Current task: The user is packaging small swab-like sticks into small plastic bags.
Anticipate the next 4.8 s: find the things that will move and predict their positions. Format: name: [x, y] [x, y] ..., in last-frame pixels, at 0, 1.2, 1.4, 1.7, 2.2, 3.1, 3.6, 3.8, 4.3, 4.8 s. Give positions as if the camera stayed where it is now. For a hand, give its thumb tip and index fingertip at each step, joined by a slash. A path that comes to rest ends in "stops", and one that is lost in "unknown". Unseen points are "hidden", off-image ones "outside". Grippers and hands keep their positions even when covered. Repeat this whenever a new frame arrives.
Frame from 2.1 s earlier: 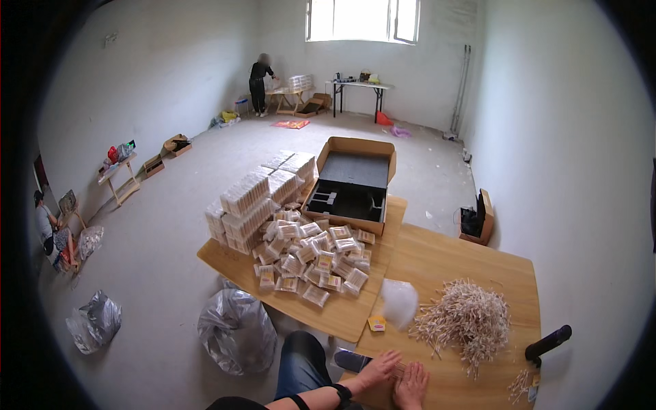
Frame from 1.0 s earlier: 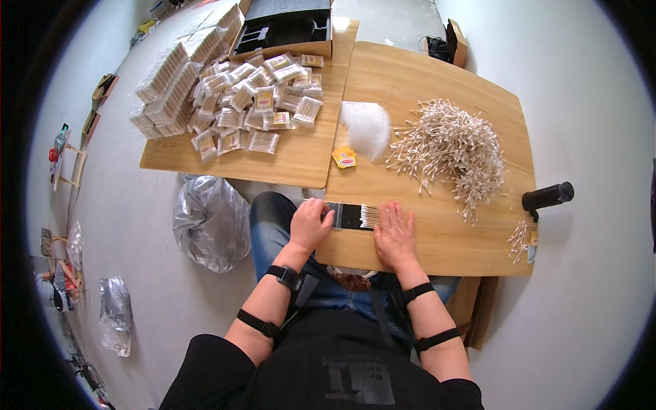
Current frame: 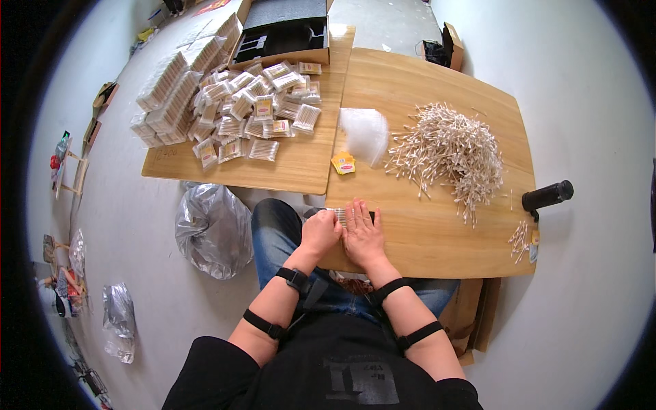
small clear plastic bag: [320, 216] [336, 225] [339, 225] [338, 221] [335, 221] [333, 220] stops
yellow paper label: hidden hidden hidden [354, 162] [366, 170] [356, 218] [353, 217] [350, 218] [344, 221] [342, 223]
left hand: [338, 221]/[333, 222] [331, 214]/[322, 212] [336, 213]/[327, 213] [335, 209]/[327, 209] [330, 209]/[322, 209] stops
right hand: [343, 230]/[349, 206] [349, 172]/[364, 171] [352, 171]/[366, 169] [356, 167]/[368, 166] [374, 164]/[372, 168] [360, 219]/[365, 214] [357, 218]/[362, 212] [353, 218]/[356, 213] [348, 220]/[350, 214] [348, 216]/[355, 206]

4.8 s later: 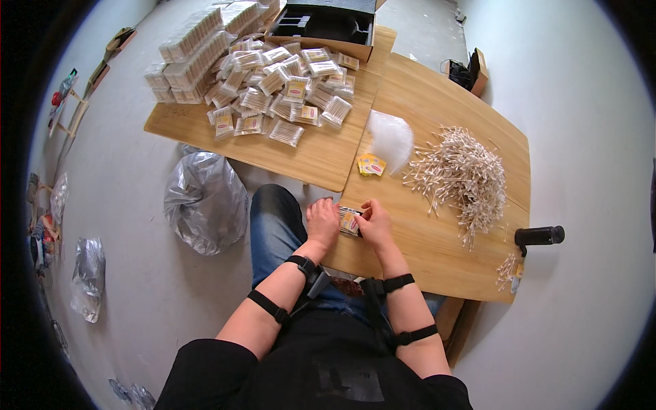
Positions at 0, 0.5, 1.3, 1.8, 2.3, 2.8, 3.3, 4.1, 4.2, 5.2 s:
left hand: [336, 206]/[330, 201] [336, 204]/[330, 199] [341, 208]/[333, 203] [341, 211]/[330, 207] [358, 213]/[358, 198] [385, 246]/[392, 229] [383, 239]/[391, 217] [381, 237]/[389, 221] [380, 238]/[390, 222] [390, 236]/[398, 222]
right hand: [355, 216]/[364, 208] [357, 213]/[363, 207] [350, 218]/[362, 212] [360, 216]/[365, 213] [425, 223]/[432, 217] [419, 206]/[426, 207] [407, 222]/[410, 222] [403, 230]/[411, 221] [402, 230]/[411, 221] [402, 233]/[403, 232]

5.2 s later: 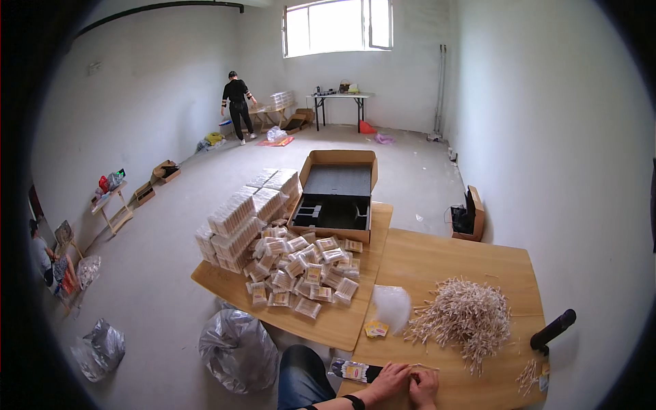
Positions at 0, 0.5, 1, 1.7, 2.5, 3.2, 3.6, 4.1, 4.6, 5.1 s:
right hand: [412, 375]/[413, 375] [412, 372]/[416, 368] [416, 378]/[417, 373] [425, 372]/[425, 371] [446, 405]/[445, 395] [439, 386]/[441, 380] [418, 380]/[420, 377] [416, 380]/[419, 378] [419, 379]/[421, 377] [419, 372]/[420, 369]

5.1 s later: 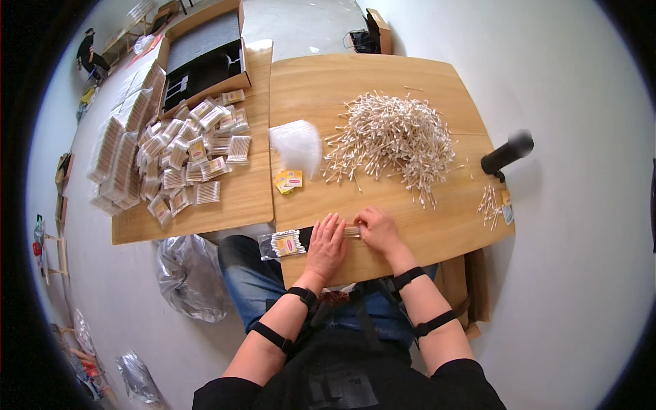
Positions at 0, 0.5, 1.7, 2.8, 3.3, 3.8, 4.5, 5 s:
right hand: [363, 220]/[362, 216] [353, 183]/[362, 177] [359, 222]/[358, 221] [356, 224]/[358, 221] [352, 219]/[351, 213] [353, 214]/[357, 210] [354, 219]/[358, 215] [363, 200]/[368, 197]

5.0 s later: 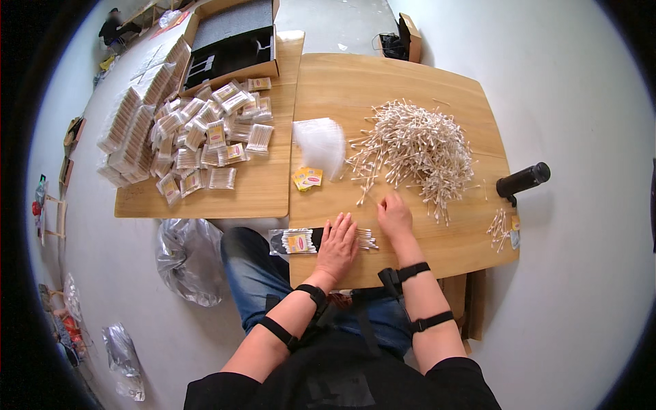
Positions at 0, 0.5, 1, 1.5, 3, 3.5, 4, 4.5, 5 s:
right hand: [379, 206]/[384, 203] [373, 217]/[376, 214] [373, 220]/[373, 217] [369, 227]/[372, 224] [361, 251]/[374, 223] [363, 248]/[375, 220] [362, 246]/[363, 221] [368, 244]/[370, 223] [380, 244]/[375, 240]

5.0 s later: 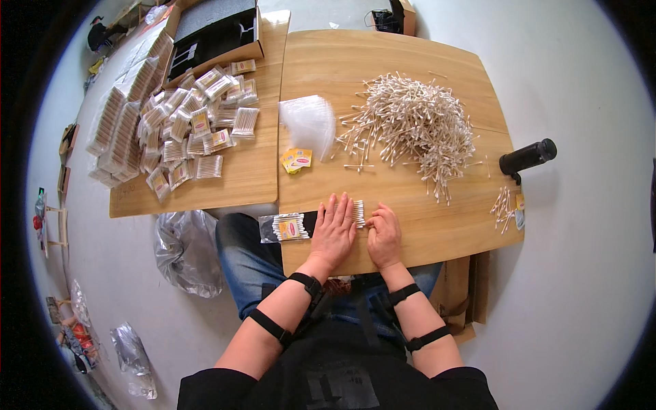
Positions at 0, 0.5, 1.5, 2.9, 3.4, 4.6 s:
second bunch of cotton swabs: [357, 214] [356, 214] [356, 214] [356, 213] [360, 216] [310, 221]
right hand: [375, 227]/[371, 223] [374, 227]/[369, 221] [372, 226]/[367, 217] [365, 219]/[364, 208] [370, 213]/[368, 196] [315, 231]/[313, 206]

